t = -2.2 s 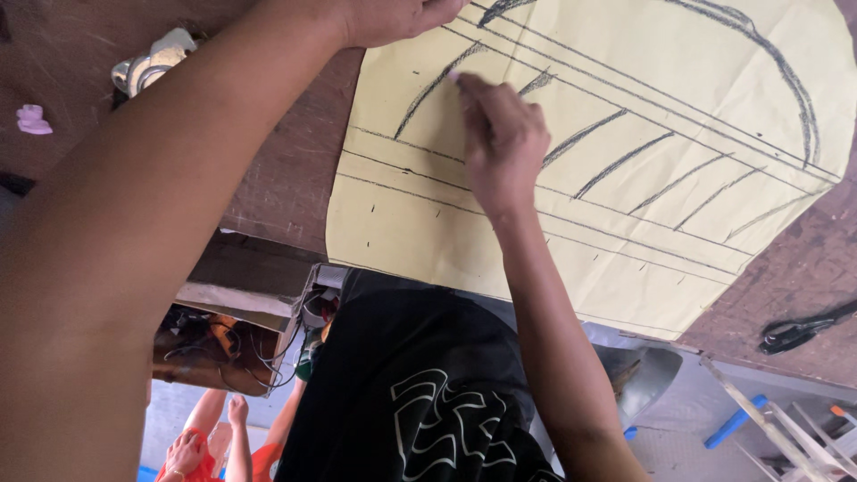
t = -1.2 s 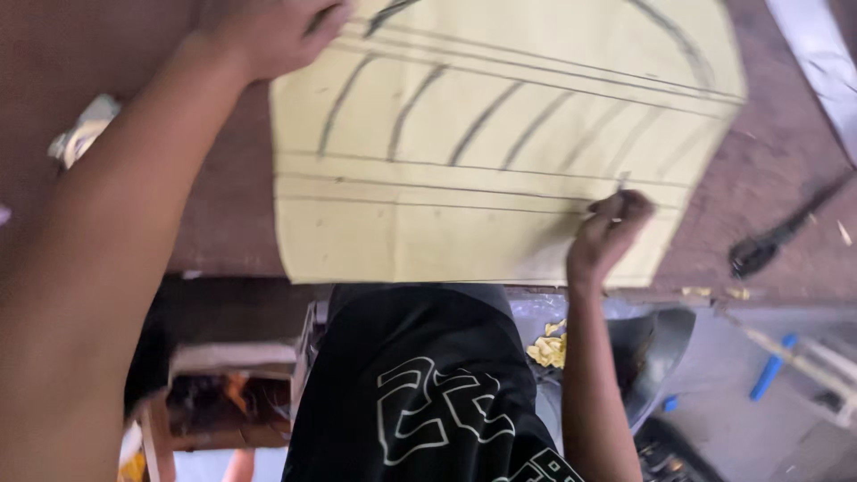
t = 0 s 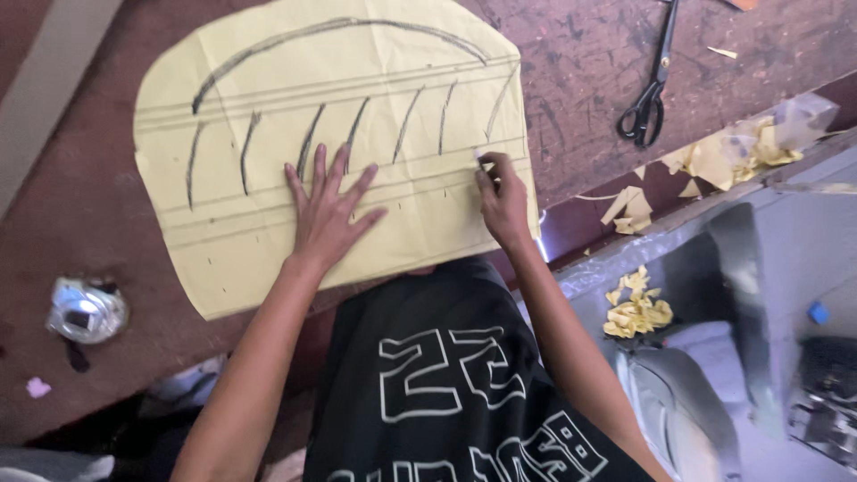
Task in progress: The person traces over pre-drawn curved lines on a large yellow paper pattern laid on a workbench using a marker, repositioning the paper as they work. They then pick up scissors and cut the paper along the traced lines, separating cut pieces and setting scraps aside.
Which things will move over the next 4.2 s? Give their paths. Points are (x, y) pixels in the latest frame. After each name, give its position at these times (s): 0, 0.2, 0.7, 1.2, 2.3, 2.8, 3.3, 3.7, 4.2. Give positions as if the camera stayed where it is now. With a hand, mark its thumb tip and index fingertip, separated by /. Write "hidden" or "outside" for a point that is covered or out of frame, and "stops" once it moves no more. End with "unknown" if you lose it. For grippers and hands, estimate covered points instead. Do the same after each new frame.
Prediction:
black marker with a pale tip: (485, 167) (454, 149) (438, 109) (442, 109) (416, 156) (440, 105) (414, 165) (479, 155) (519, 171)
left hand: (382, 209)/(375, 165) (370, 126)/(377, 96) (401, 91)/(425, 71) (394, 95)/(416, 75) (397, 95)/(419, 75) (397, 95)/(422, 73) (396, 96)/(420, 75) (400, 89)/(420, 67) (463, 186)/(468, 146)
right hand: (480, 173)/(484, 159) (454, 155)/(456, 138) (436, 115)/(438, 100) (438, 113)/(438, 98) (423, 163)/(413, 152) (439, 110)/(437, 97) (420, 170)/(409, 161) (479, 161)/(477, 149) (521, 175)/(518, 167)

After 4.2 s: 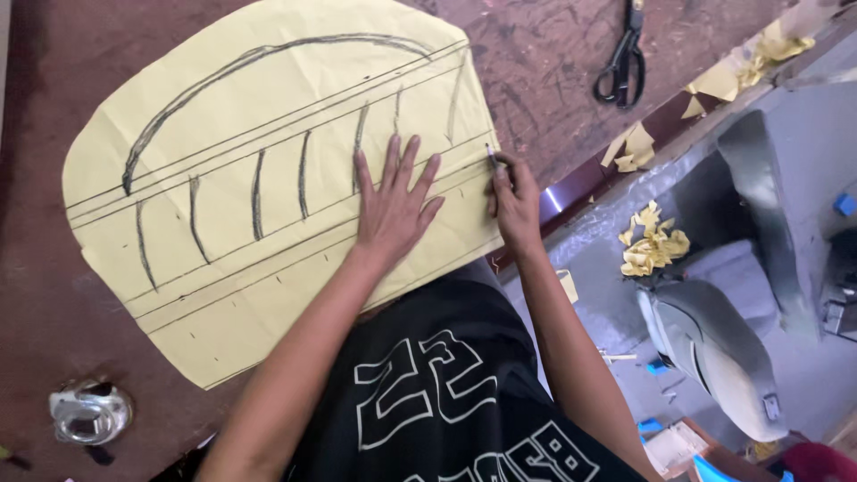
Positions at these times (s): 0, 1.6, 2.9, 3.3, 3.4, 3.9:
black marker with a pale tip: (495, 163) (481, 84) (462, 142) (466, 116) (467, 106) (471, 95)
right hand: (498, 168)/(494, 158) (479, 85)/(478, 70) (472, 146)/(465, 134) (472, 121)/(469, 110) (473, 111)/(470, 99) (477, 105)/(472, 92)

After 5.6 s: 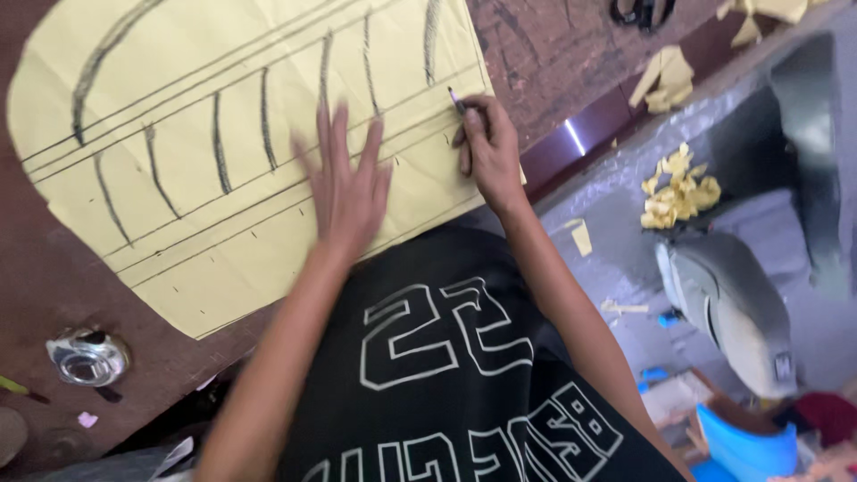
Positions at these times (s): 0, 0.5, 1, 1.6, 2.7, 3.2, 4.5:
large yellow paper pattern: (257, 123) (257, 123) (257, 123) (267, 103) (275, 109) (248, 107) (248, 107)
black marker with a pale tip: (461, 108) (480, 100) (451, 126) (394, 144) (293, 165) (123, 146) (118, 139)
left hand: (383, 160)/(371, 115) (290, 251)/(238, 217) (273, 243)/(208, 216) (240, 250)/(169, 224) (125, 195)/(90, 175) (122, 199)/(86, 179) (119, 199)/(84, 184)
right hand: (468, 114)/(460, 108) (483, 107)/(481, 96) (447, 137)/(443, 123) (403, 179)/(368, 144) (292, 176)/(274, 150) (131, 154)/(112, 138) (120, 143)/(110, 134)

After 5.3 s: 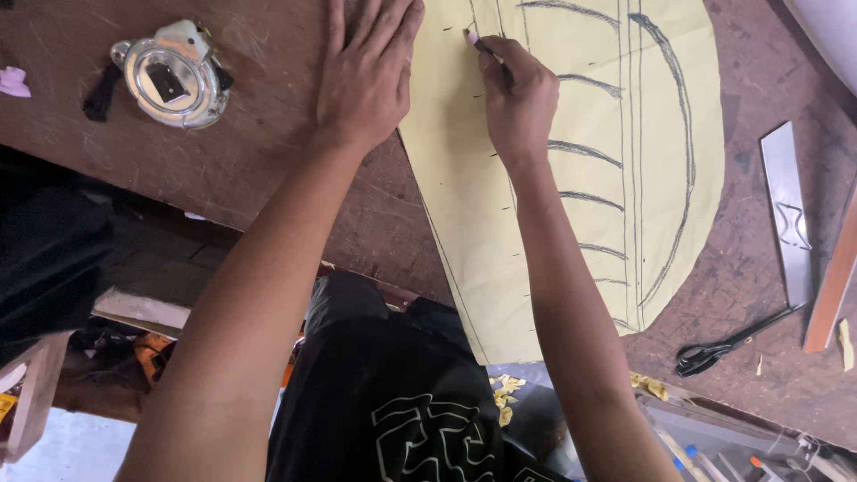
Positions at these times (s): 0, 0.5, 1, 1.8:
black marker with a pale tip: (487, 50) (444, 108) (429, 145) (492, 42)
right hand: (486, 54)/(485, 43) (450, 115)/(443, 101) (434, 149)/(428, 139) (492, 43)/(491, 36)

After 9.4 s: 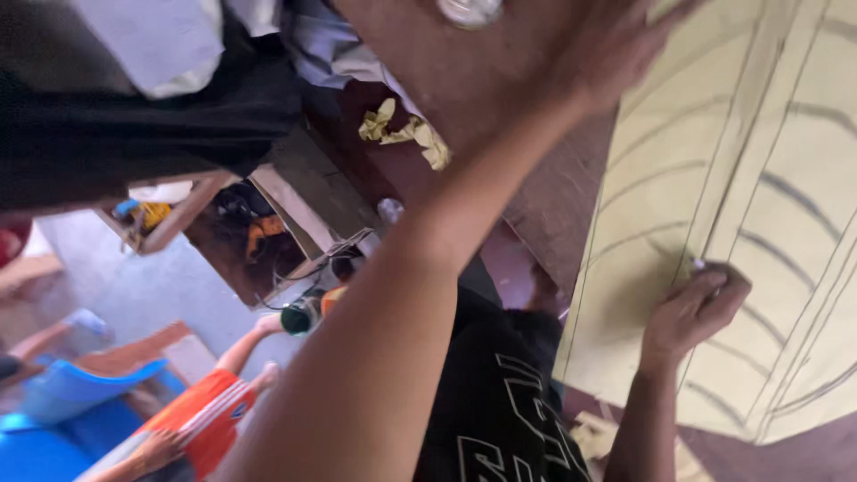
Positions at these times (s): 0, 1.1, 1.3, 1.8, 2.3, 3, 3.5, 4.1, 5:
black marker with a pale tip: (704, 272) (806, 338) (769, 304) (705, 316) (716, 329) (685, 283) (675, 282) (606, 322) (666, 288)
left hand: (654, 31)/outside (642, 274)/(641, 226) (654, 282)/(650, 225) (628, 293)/(627, 228) (598, 262)/(582, 200) (618, 236)/(628, 175) (619, 237)/(629, 173) (618, 236)/(621, 174) (614, 235)/(614, 177)
right hand: (710, 277)/(703, 270) (800, 335)/(815, 319) (775, 315)/(768, 296) (681, 307)/(696, 294) (712, 329)/(730, 308) (682, 286)/(692, 273) (670, 285)/(674, 272) (604, 322)/(598, 315) (665, 293)/(662, 281)

